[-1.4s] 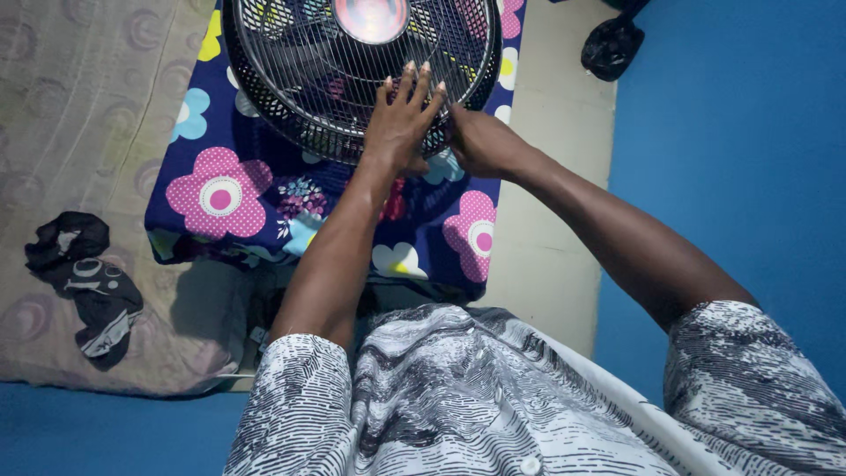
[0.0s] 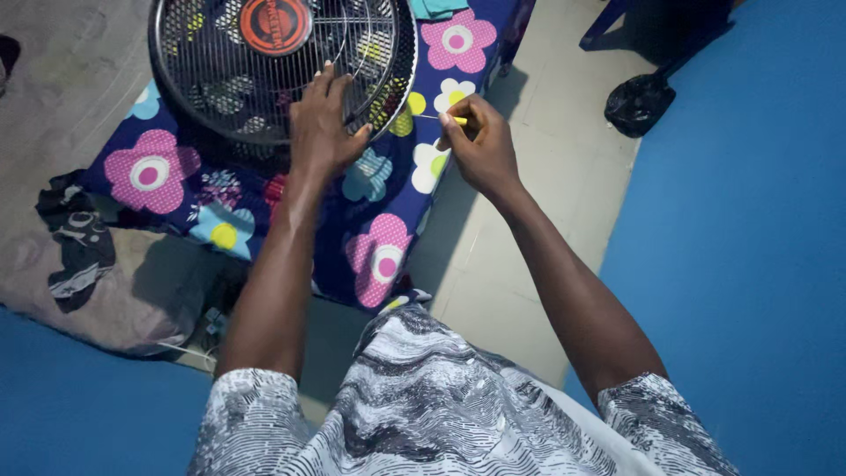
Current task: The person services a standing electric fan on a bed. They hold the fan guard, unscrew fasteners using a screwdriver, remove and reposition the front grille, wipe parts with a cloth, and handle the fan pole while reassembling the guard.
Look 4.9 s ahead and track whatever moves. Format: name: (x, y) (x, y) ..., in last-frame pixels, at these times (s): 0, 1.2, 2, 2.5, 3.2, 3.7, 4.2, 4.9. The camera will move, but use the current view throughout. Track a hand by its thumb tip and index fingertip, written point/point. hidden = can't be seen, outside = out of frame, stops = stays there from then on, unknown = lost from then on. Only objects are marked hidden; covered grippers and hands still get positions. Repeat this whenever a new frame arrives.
small yellow screwdriver: (449, 119) outside outside outside outside outside outside hidden
left hand: (367, 134)/(345, 79) outside outside outside outside outside outside outside
right hand: (441, 115)/(449, 121) outside outside outside outside outside outside outside

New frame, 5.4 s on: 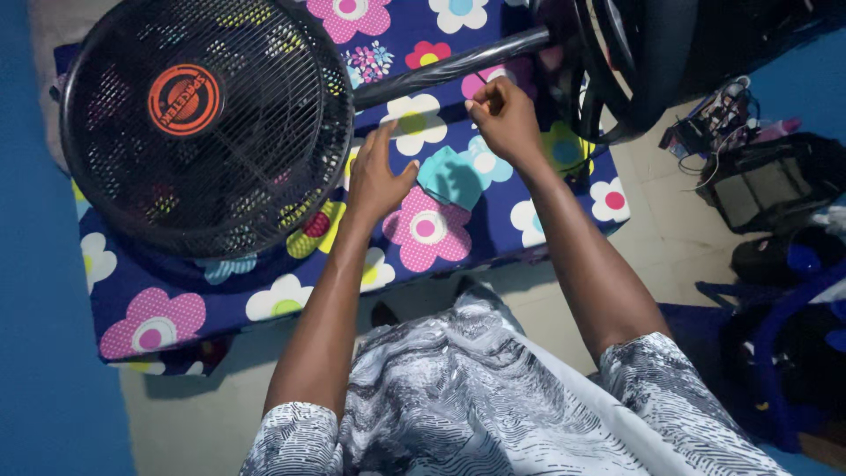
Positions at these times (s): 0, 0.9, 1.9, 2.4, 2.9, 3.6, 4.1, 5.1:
black standing fan: (341, 102) (339, 103) (341, 109) (316, 66) (284, 1) outside outside (346, 53)
left hand: (416, 165)/(393, 121) (405, 79)/(399, 98) (387, 69)/(383, 77) (366, 22)/(355, 30) outside outside outside outside
right hand: (469, 106)/(479, 105) (441, 45)/(441, 24) (433, 74)/(439, 52) (416, 44)/(421, 14) (406, 32)/(411, 12) (385, 21)/(392, 24) outside/(378, 6) outside

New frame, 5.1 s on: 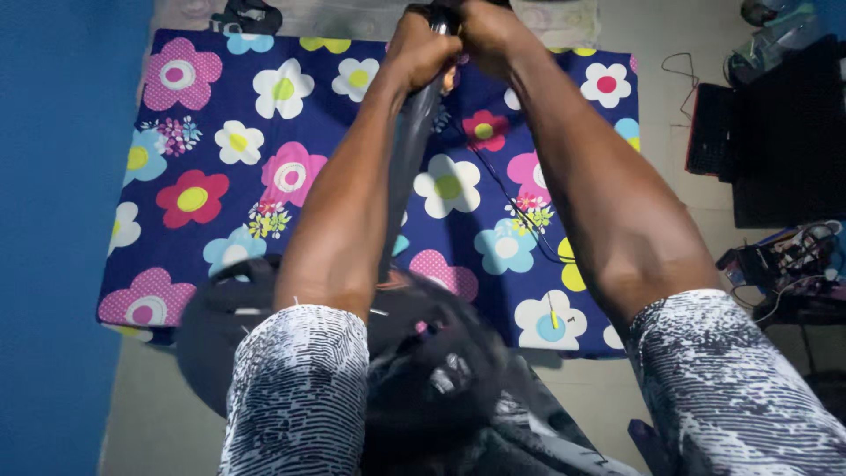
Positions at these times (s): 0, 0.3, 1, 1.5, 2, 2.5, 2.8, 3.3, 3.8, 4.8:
black standing fan: (423, 93) (425, 51) (410, 55) (352, 48) (298, 52) (286, 80) (292, 90) (289, 88) (288, 100) (246, 169)
left hand: (457, 45)/(447, 43) (428, 69)/(413, 47) (360, 116)/(345, 95) (262, 113)/(259, 96) (197, 83)/(206, 71) (196, 87)/(207, 81) (206, 97)/(213, 90) (203, 94)/(213, 85) (215, 111)/(220, 78) (143, 237)/(100, 196)
right hand: (444, 19)/(430, 27) (427, 21)/(416, 36) (407, 17)/(397, 44) (328, 47)/(329, 56) (280, 45)/(284, 62) (273, 72)/(275, 81) (279, 78)/(282, 90) (279, 78)/(279, 95) (271, 94)/(274, 115) (231, 194)/(245, 200)

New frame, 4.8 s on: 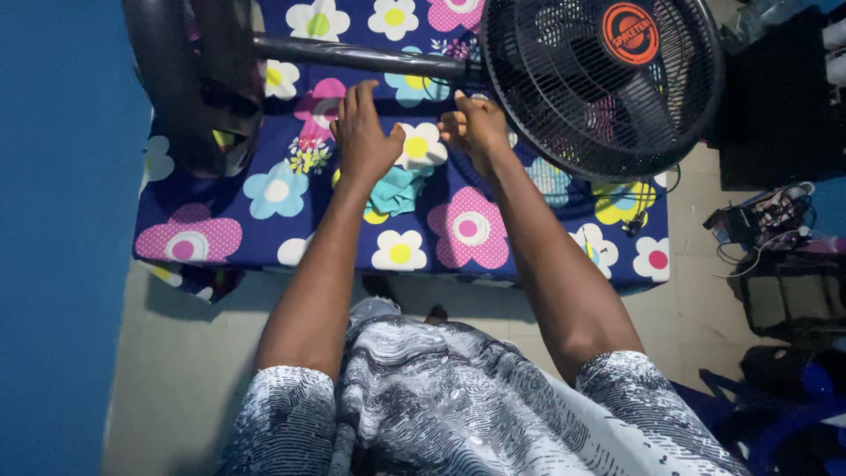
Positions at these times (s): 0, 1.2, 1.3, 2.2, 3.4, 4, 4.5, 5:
black standing fan: (476, 71) (486, 32) (486, 29) (462, 21) (462, 5) (468, 14) (473, 0) (457, 1)
left hand: (397, 128)/(373, 83) (379, 8)/(380, 25) (380, 9)/(379, 23) (363, 11)/(359, 29) (356, 55)/(340, 55) (379, 8)/(380, 23) outside/(380, 8) (366, 8)/(367, 20)
right hand: (459, 95)/(461, 105) (477, 24)/(461, 41) (476, 21)/(458, 35) (452, 21)/(431, 35) (407, 7)/(394, 18) (454, 28)/(445, 38) (457, 23)/(448, 33) (442, 28)/(434, 35)

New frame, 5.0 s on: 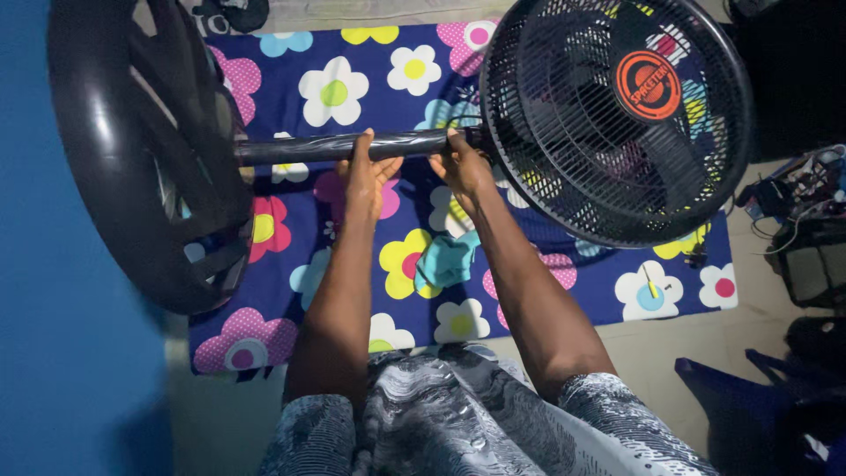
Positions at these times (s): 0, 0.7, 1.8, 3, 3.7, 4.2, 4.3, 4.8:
black standing fan: (478, 138) (478, 137) (487, 107) stops
left hand: (368, 132)/(369, 136) (378, 133)/(378, 143) (404, 141)/(388, 135) (481, 164)/(465, 142) (480, 137)/(481, 134) (519, 130)/(515, 153) (521, 132)/(516, 154) (533, 140)/(522, 160)
right hand: (453, 130)/(444, 137) (456, 132)/(442, 141) (449, 133)/(444, 141) (537, 179)/(535, 178) (546, 171)/(531, 181) (565, 176)/(542, 183) (565, 178)/(543, 185) (569, 182)/(551, 186)

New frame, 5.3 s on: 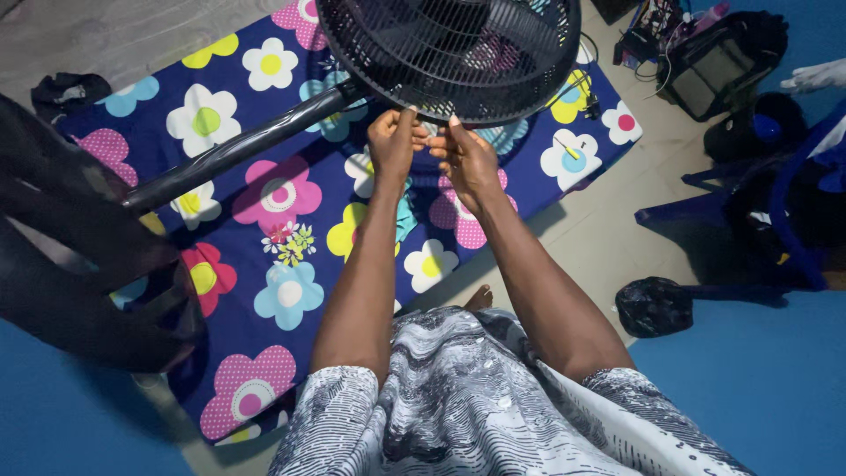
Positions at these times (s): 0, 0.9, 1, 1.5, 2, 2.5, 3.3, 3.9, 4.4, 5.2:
tiny metal screw: hidden hidden hidden hidden (543, 159) (540, 95) (462, 98) (467, 93) (461, 90) (453, 97)
left hand: (411, 107)/(416, 124) (452, 176)/(452, 175) (461, 181)/(459, 179) (485, 180)/(483, 177) (465, 194)/(464, 187) (397, 152)/(395, 150) (417, 116)/(418, 133) (420, 110)/(416, 138) (456, 88)/(458, 80) (417, 102)/(406, 121)
right hand: (457, 122)/(444, 133) (507, 160)/(505, 159) (533, 159)/(532, 157) (552, 163)/(546, 155) (545, 161)/(552, 159) (545, 92)/(545, 90) (466, 99)/(467, 101) (466, 94)/(465, 93) (469, 88)/(464, 91) (457, 101)/(457, 89)

